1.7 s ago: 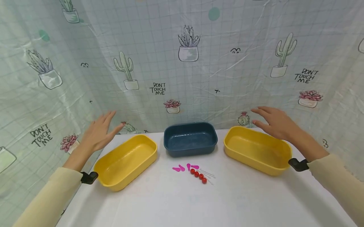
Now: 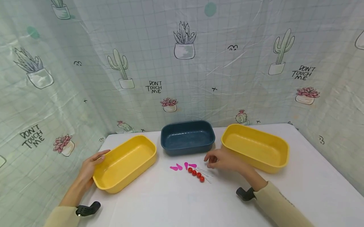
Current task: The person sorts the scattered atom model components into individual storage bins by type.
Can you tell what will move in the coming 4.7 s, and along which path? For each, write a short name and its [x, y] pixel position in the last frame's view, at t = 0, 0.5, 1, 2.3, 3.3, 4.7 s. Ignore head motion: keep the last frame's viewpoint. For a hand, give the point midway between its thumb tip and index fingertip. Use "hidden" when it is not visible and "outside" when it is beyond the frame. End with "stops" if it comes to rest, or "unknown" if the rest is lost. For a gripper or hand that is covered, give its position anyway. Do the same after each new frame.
thin white stick: [202, 171] [202, 171] [202, 171] [204, 170] [198, 160] [164, 150]
right hand: [205, 166] [205, 171] [206, 173] [208, 169] [202, 157] [167, 146]

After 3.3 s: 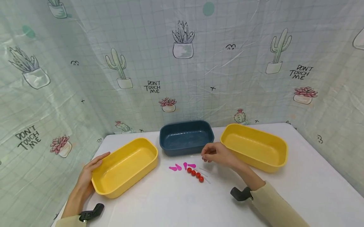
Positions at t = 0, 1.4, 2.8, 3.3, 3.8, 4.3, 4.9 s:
thin white stick: [197, 160] [163, 150] [128, 158] [123, 159] stops
right hand: [201, 157] [166, 146] [132, 151] [127, 152] [125, 154] [128, 156] [129, 158]

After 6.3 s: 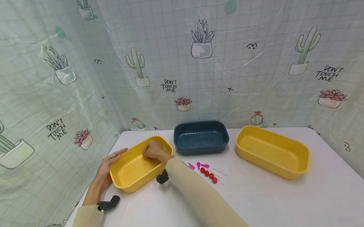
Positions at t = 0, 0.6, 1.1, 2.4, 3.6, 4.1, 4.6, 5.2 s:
thin white stick: [220, 172] [220, 172] [220, 172] [220, 172] [220, 172] [220, 172] [220, 170] [219, 164]
right hand: [142, 157] [142, 157] [148, 151] [221, 167] [224, 175] [225, 175] [225, 170] [224, 162]

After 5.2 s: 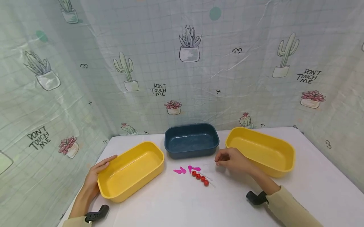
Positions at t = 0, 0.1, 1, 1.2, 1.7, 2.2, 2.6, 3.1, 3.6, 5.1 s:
thin white stick: [210, 166] [210, 165] [203, 160] [199, 159] [184, 155] [167, 155] [157, 156] [145, 156] [138, 159] [132, 164]
right hand: [215, 163] [215, 163] [208, 159] [204, 157] [189, 154] [172, 153] [163, 154] [149, 155] [142, 156] [136, 160]

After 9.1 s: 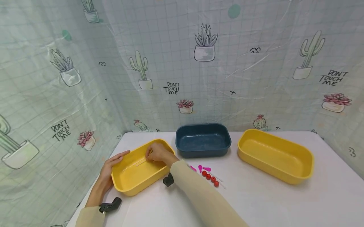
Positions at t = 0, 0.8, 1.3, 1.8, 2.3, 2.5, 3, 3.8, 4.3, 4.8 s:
right hand: [145, 160] [145, 160] [145, 160] [146, 159] [147, 156] [150, 154] [163, 158] [204, 163] [219, 175] [219, 179]

